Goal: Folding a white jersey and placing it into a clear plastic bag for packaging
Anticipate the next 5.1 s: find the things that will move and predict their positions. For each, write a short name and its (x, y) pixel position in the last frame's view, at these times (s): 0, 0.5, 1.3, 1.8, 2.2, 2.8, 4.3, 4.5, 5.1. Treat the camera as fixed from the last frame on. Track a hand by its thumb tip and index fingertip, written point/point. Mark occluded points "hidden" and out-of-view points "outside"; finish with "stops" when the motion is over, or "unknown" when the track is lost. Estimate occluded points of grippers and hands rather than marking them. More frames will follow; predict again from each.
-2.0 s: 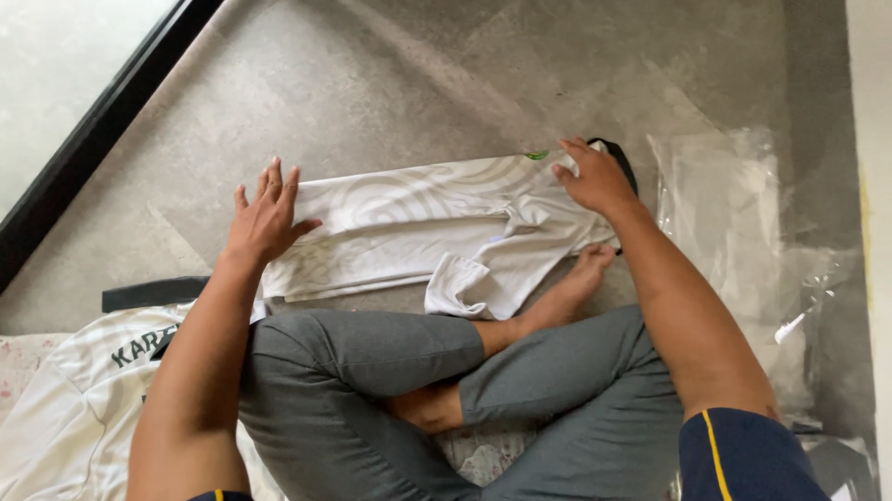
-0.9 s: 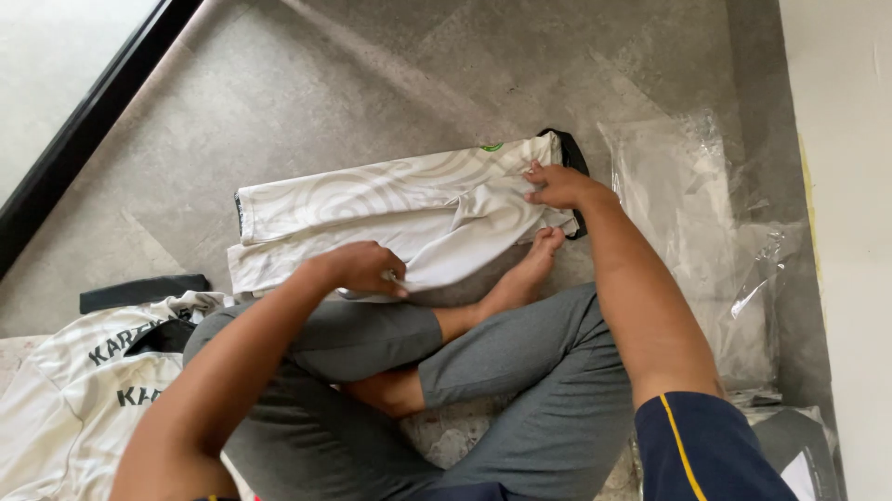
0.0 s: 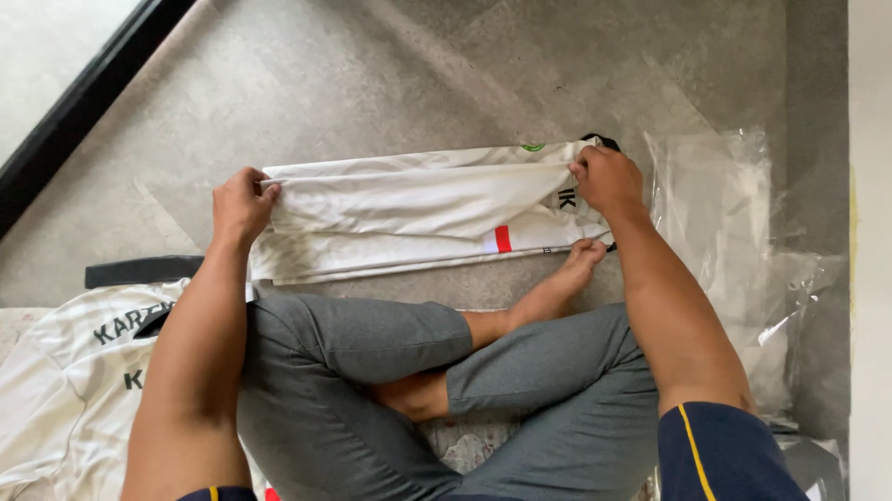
white jersey with black collar: (429, 212) (425, 216) (437, 216) (435, 216) (438, 214) (466, 196) (467, 187) stops
left hand: (282, 194)/(270, 184) (257, 185)/(245, 182) (264, 197)/(231, 168) (269, 199)/(234, 175) (287, 203)/(250, 195) (302, 207)/(288, 215) (329, 221)/(311, 218) (326, 218)/(307, 213) (336, 222)/(304, 200)
right hand: (575, 168)/(584, 168) (582, 163)/(583, 151) (526, 190)/(530, 185) (567, 172)/(565, 164) (529, 185)/(552, 153) (538, 180)/(558, 147) (435, 236)/(427, 199) (392, 241)/(384, 212) (337, 203)/(341, 201)

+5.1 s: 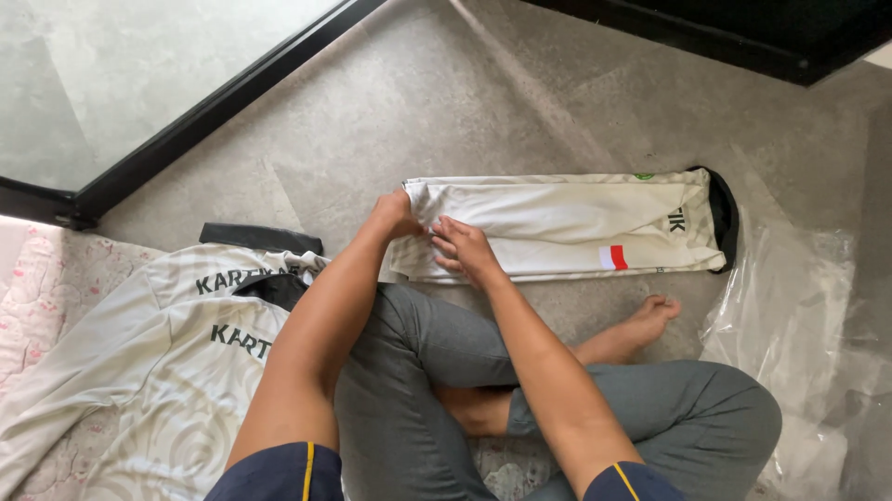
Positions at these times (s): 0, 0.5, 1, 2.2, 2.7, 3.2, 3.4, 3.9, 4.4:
left hand: (430, 234)/(404, 207) (423, 217)/(402, 190) (445, 224)/(433, 188) (443, 227)/(425, 201) (444, 219)/(436, 219) (442, 221)/(430, 219) stops
right hand: (445, 217)/(443, 216) (432, 194)/(423, 204) (440, 213)/(438, 212) (483, 219)/(488, 219) (487, 224)/(494, 223) (483, 226)/(489, 224) (487, 228)/(497, 220) (446, 247)/(468, 215) (466, 237)/(494, 221)

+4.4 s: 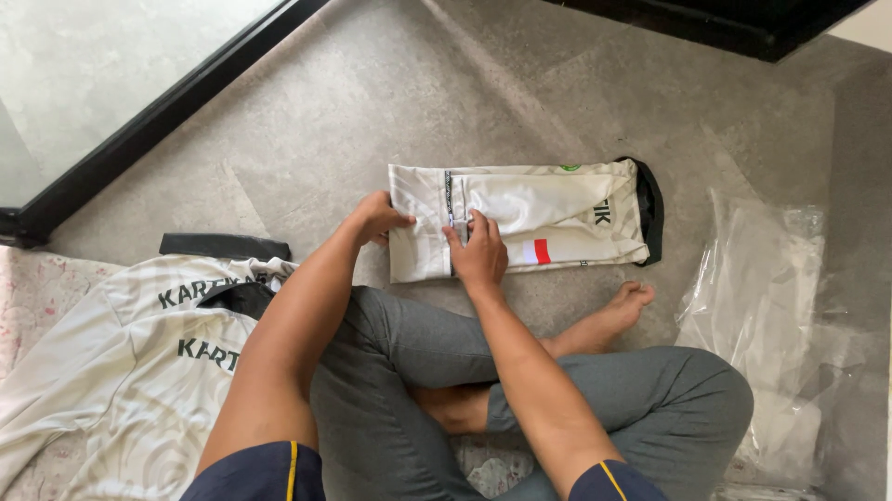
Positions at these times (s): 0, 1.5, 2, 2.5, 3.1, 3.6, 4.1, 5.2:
left hand: (414, 220)/(402, 208) (418, 221)/(406, 218) (414, 222)/(403, 215) (418, 212)/(404, 211) (407, 192)/(397, 184) (408, 184)/(393, 185) (409, 222)/(391, 219) (423, 230)/(409, 210)
right hand: (442, 232)/(470, 213) (450, 227)/(462, 203) (418, 241)/(435, 205) (416, 249)/(432, 210) (411, 260)/(431, 215) (412, 260)/(431, 215) (465, 231)/(464, 211) (457, 231)/(472, 208)

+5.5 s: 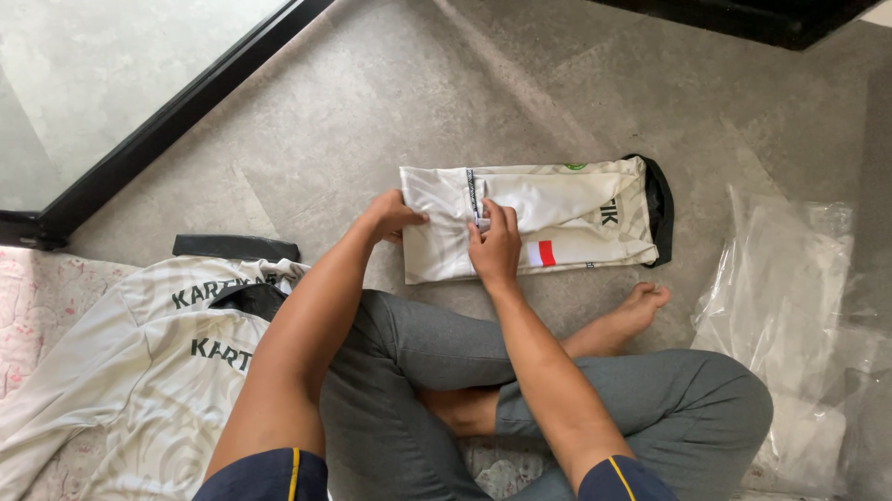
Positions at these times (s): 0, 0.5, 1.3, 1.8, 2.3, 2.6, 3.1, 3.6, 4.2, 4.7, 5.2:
white jersey with black collar: (532, 218) (530, 217) (479, 200) (503, 208) (475, 216) (472, 214) (480, 218) (480, 222) stops
left hand: (429, 219)/(414, 208) (424, 216)/(412, 203) (431, 174)/(413, 167) (436, 197)/(422, 179) (426, 199)/(412, 200) (429, 205)/(409, 203) (425, 209)/(418, 202) (425, 213)/(417, 209) stops
right hand: (467, 227)/(482, 202) (446, 239)/(457, 202) (431, 176)/(417, 182) (533, 204)/(533, 202) (500, 216)/(502, 209) (509, 211)/(511, 207) (539, 210)/(550, 198) (533, 217)/(539, 206) (583, 211)/(582, 204) (551, 226)/(562, 221) (553, 222)/(549, 218)

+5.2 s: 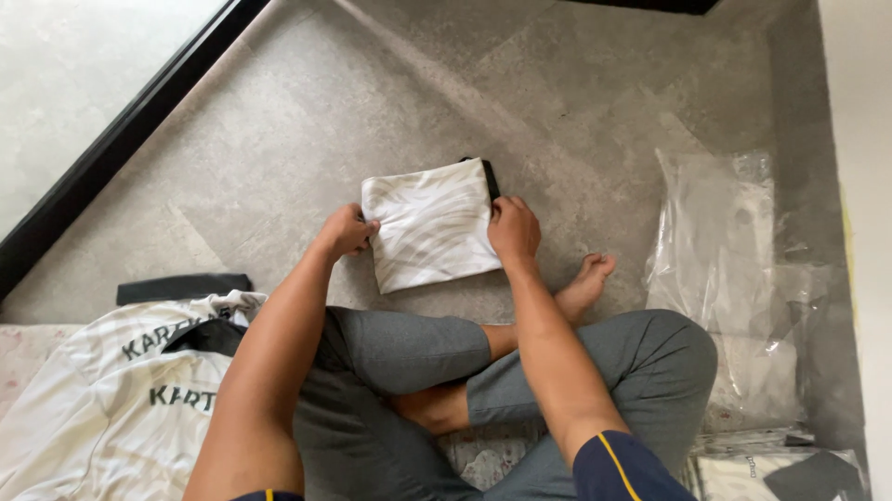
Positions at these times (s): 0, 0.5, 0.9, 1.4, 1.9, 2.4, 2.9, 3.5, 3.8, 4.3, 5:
left hand: (376, 226)/(366, 223) (381, 225)/(371, 228) (398, 218)/(384, 216) (396, 219)/(382, 216) (387, 196)/(365, 195) (377, 203)/(360, 168) (420, 253)/(397, 196) (488, 217)/(490, 181) (496, 221)/(482, 171) (459, 257)/(476, 203) (469, 279)/(468, 220)
right hand: (496, 212)/(493, 208) (496, 204)/(502, 200) (494, 208)/(499, 205) (495, 202)/(505, 196) (445, 226)/(462, 192) (435, 236)/(454, 198) (439, 237)/(457, 204) (438, 260)/(470, 225) (439, 264)/(469, 228) (499, 242)/(517, 225) (497, 247)/(507, 239)

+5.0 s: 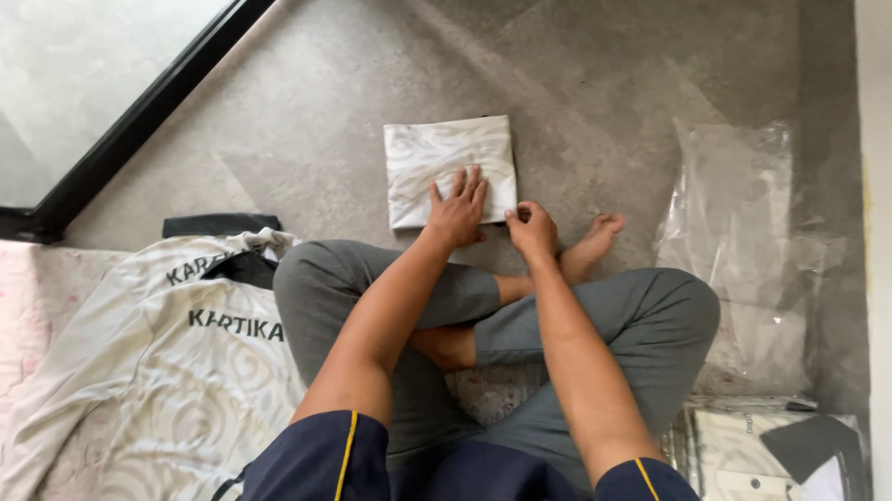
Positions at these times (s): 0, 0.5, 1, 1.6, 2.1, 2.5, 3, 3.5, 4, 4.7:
white jersey with black collar: (450, 171) (449, 169) (463, 163) (454, 162) (451, 164) (448, 163) (477, 162) (492, 202) (483, 197) (487, 171)
left hand: (480, 239)/(482, 182) (481, 213)/(484, 183) (466, 208)/(491, 202) (461, 210)/(479, 188) (457, 184)/(465, 167) (446, 175)/(450, 164) (443, 157)/(438, 155) (452, 157)/(447, 158) (442, 185)/(427, 173) (444, 198)/(426, 181)
right hand: (508, 212)/(520, 206) (496, 207)/(499, 208) (523, 195)/(526, 171) (538, 199)/(516, 172) (527, 191)/(523, 177) (514, 206)/(516, 182) (531, 168)/(543, 157) (548, 155)/(554, 163) (524, 192)/(549, 163) (533, 193)/(555, 173)

